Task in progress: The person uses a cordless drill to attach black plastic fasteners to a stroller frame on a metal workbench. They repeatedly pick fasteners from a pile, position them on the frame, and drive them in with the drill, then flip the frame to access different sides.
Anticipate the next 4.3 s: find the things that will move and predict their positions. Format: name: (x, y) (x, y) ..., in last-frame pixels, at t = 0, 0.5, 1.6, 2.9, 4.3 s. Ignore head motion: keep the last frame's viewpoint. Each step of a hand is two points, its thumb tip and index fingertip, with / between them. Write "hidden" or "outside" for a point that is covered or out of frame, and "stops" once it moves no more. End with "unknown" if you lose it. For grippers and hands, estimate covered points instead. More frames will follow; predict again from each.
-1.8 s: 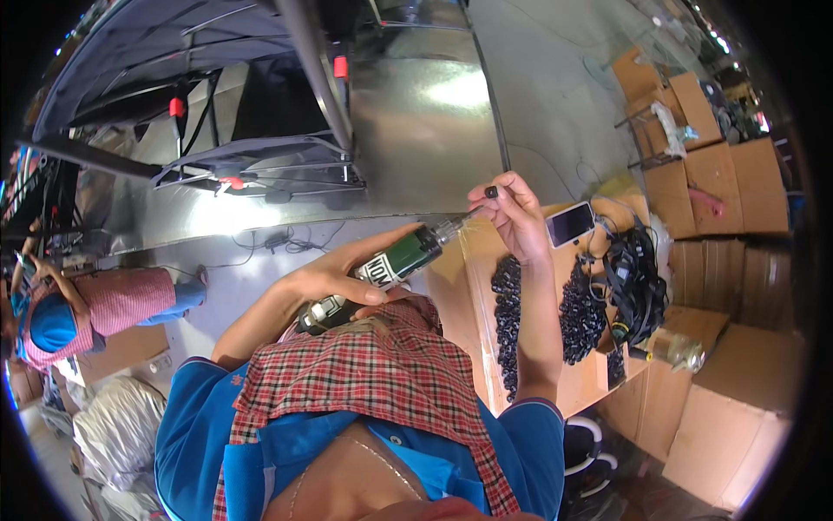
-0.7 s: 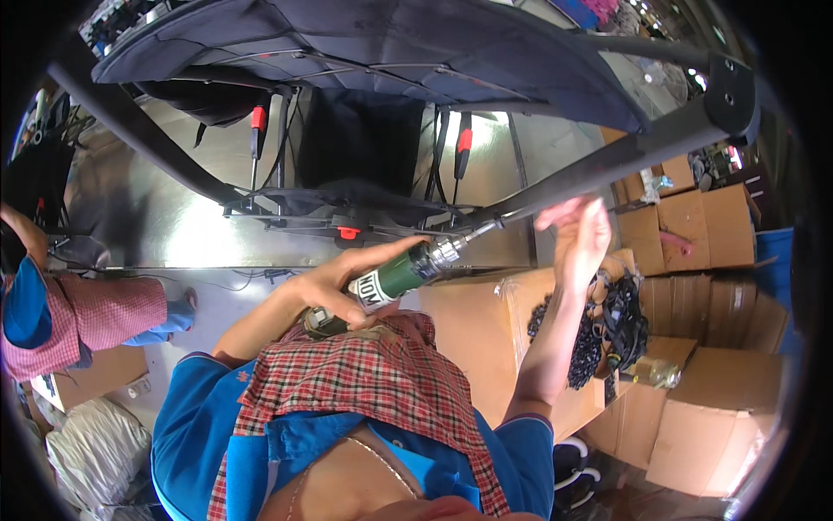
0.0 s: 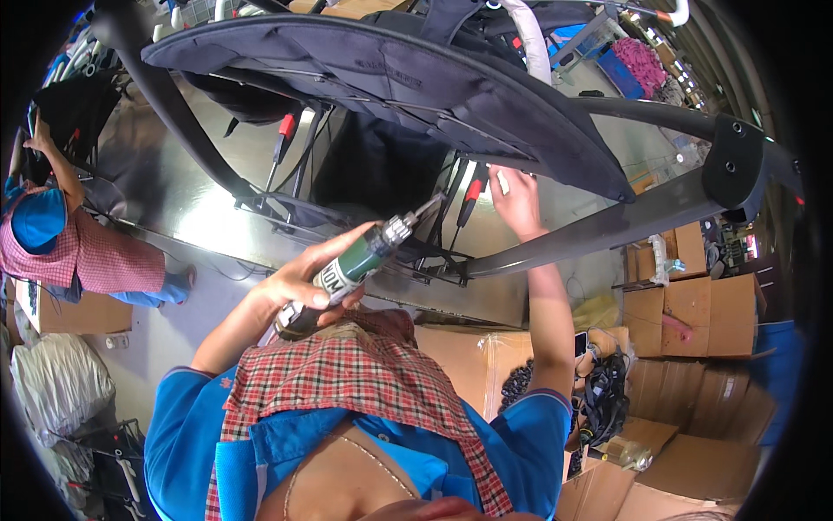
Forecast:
green electric drill: (346, 271) (398, 229) (406, 238) (200, 252) (253, 219)
black stroller with white handles: (391, 124) (399, 121) (390, 126) (435, 122) (397, 204)
small black plastic fastener: (441, 198) (463, 161) hidden hidden hidden
left hand: (328, 304)/(380, 225) (430, 249)/(419, 191) (433, 257)/(422, 200) (174, 239)/(210, 196) (290, 158)/(292, 157)
right hand: (486, 174)/(489, 166) (461, 163)/(465, 150) (472, 177)/(473, 162) (491, 199)/(491, 189) (499, 193)/(493, 191)

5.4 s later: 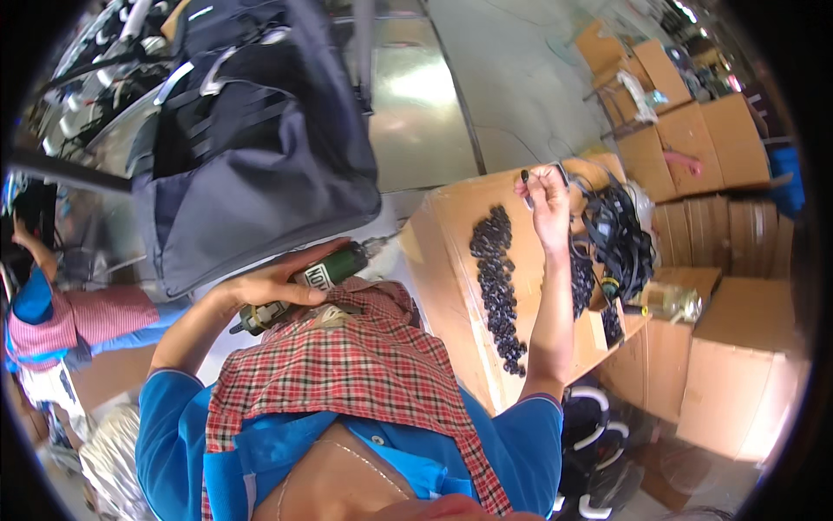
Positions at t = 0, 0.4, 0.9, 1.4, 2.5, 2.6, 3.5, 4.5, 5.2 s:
green electric drill: (312, 277) (246, 283) (138, 263) (98, 263) (57, 218) (55, 210) (52, 195) (65, 202) (239, 293)
black stroller with white handles: (247, 117) (247, 117) (247, 117) (247, 117) (30, 164) (35, 158) hidden (32, 193) (225, 74)
small black plastic fastener: (526, 176) (365, 118) (188, 130) (100, 175) hidden hidden hidden hidden hidden
left hand: (323, 299)/(340, 245) (260, 352)/(261, 199) (140, 318)/(151, 199) (94, 315)/(111, 214) (52, 265)/(68, 164) (49, 254)/(64, 154) (52, 233)/(53, 138) (49, 213)/(62, 146) (225, 275)/(239, 280)
right hand: (528, 176)/(527, 177) (364, 98)/(367, 116) (181, 119)/(193, 125) (142, 129)/(144, 121) unknown

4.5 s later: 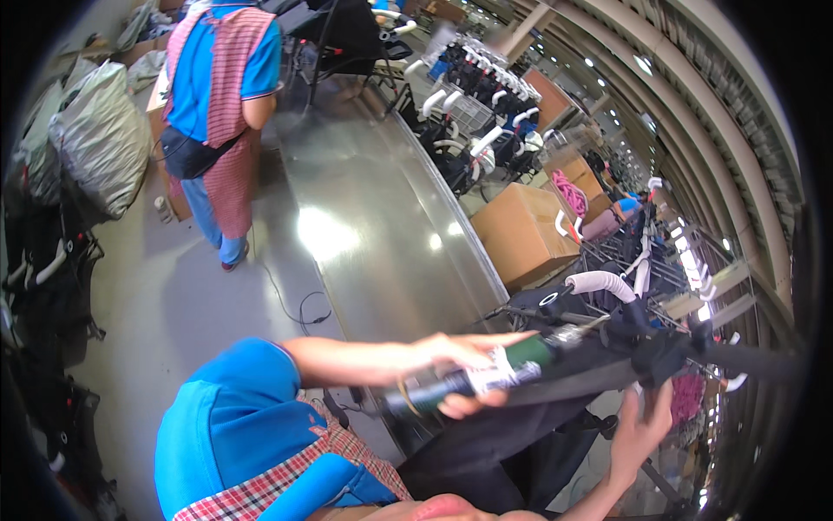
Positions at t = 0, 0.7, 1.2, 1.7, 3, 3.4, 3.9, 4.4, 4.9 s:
green electric drill: (488, 373) (319, 423) (322, 385) (383, 387) (400, 401) (453, 386) (465, 397) (482, 382) (417, 379)
black stroller with white handles: (547, 404) (516, 376) (396, 145) (387, 123) stops
black stroller with white handles: hidden hidden hidden (623, 357) (587, 442) (541, 439) (541, 435) (547, 426) (509, 450)
left hand: (490, 361)/(535, 339) (332, 405)/(332, 421) (341, 367)/(338, 386) (395, 387)/(394, 385) (430, 402)/(427, 384) (505, 387)/(482, 391) (510, 393)/(489, 399) (519, 380)/(503, 385) (468, 376)/(458, 382)
right hand: (643, 395)/(665, 363) (520, 425)/(528, 417) (440, 273)/(436, 268) (499, 386)/(504, 389) (539, 394)/(527, 408) outside (549, 493)/(538, 485) (561, 463)/(550, 461) (544, 503)/(535, 498)

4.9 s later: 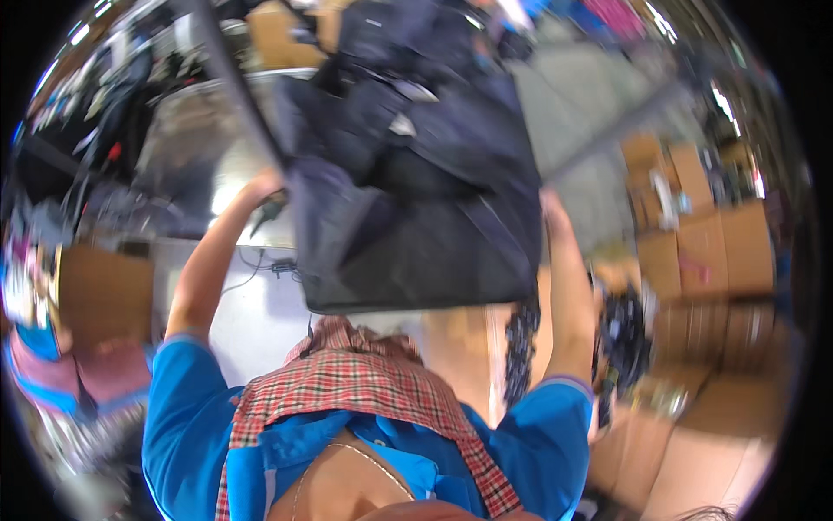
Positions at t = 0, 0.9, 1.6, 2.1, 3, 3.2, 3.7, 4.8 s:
green electric drill: (271, 206) (451, 345) (477, 364) (482, 368) (484, 364) (489, 359) (452, 330) (199, 188)
black stroller with white handles: (410, 156) (413, 154) (413, 154) (413, 154) (413, 154) (413, 154) (413, 154) (324, 57)
small black plastic fastener: hidden hidden hidden hidden (554, 356) (575, 336) (572, 234) (253, 75)
left hand: (298, 154)/(304, 166) (470, 361)/(469, 333) (490, 384)/(496, 350) (492, 393)/(504, 353) (496, 383)/(507, 346) (500, 382)/(519, 340) (462, 379)/(490, 267) (160, 230)/(226, 141)
right hand: (529, 166)/(521, 171) (559, 356)/(561, 355) (553, 353)/(553, 350) (543, 363)/(542, 356) (557, 360)/(560, 354) (571, 341)/(578, 332) (565, 246)/(575, 228) outside

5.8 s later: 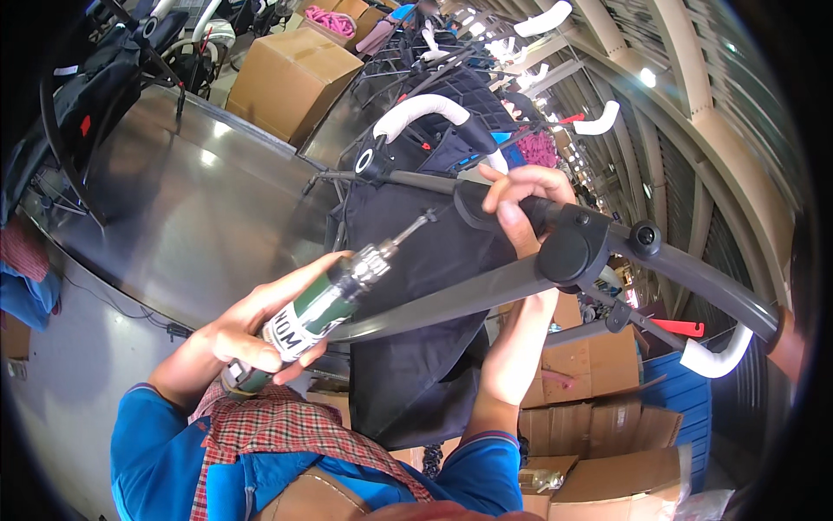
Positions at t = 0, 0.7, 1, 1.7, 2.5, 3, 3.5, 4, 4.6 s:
green electric drill: (305, 322) (389, 341) (398, 339) (245, 371) (384, 450) (469, 471) (430, 456) (344, 402) (330, 321)
black stroller with white handles: (423, 267) (424, 269) (420, 267) (421, 312) (421, 312) (421, 312) (421, 312) (421, 312) (420, 276)
small black plastic fastener: (431, 215) (524, 231) (527, 228) hidden hidden hidden hidden hidden hidden
small black plastic fastener: hidden hidden hidden hidden hidden (522, 412) (511, 389) (480, 362) (455, 222)
left hand: (278, 371)/(346, 259) (398, 394)/(430, 265) (400, 370)/(448, 284) (255, 335)/(263, 350) (403, 450)/(388, 434) (480, 495)/(476, 436) (439, 495)/(451, 405) (306, 442)/(389, 354) (324, 364)/(368, 254)
right hand: (492, 211)/(517, 179) (522, 233)/(541, 189) (521, 231)/(537, 191) (549, 335)/(554, 320) (434, 436)/(434, 435) (526, 412)/(521, 411) (519, 387)/(510, 385) (487, 361)/(482, 357) (480, 208)/(492, 175)

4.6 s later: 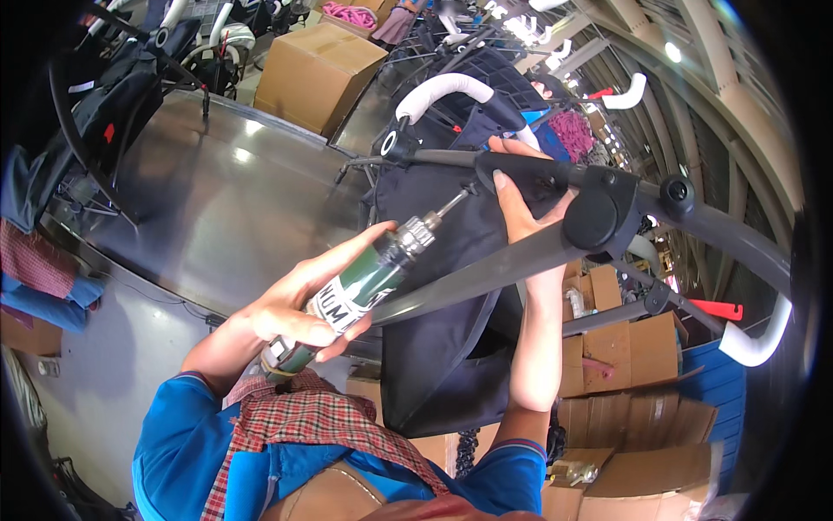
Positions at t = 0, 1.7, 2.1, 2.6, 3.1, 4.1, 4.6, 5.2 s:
green electric drill: (345, 296) (293, 323) (277, 343) (265, 358) (305, 337) (314, 335) (350, 380) (459, 417)
black stroller with white handles: (449, 254) (511, 310) (386, 255) (188, 149) (146, 149) (146, 149) (146, 149) hidden
black stroller with white handles: hidden (537, 126) (537, 126) (537, 126) (537, 126) (499, 192) (440, 242) (440, 242)
left hand: (335, 339)/(385, 228) (291, 303)/(287, 264) (254, 374)/(263, 367) (280, 347)/(270, 330) (316, 336)/(306, 331) (328, 333)/(322, 323) (371, 384)/(365, 365) (477, 426)/(457, 404)
right hand: (499, 176)/(508, 141) (608, 279)/(628, 264) (465, 260)/(442, 256) (305, 198)/(290, 205) (410, 183)/(410, 192) (418, 267)/(421, 269) (456, 381)/(467, 372) (481, 453)/(485, 452)

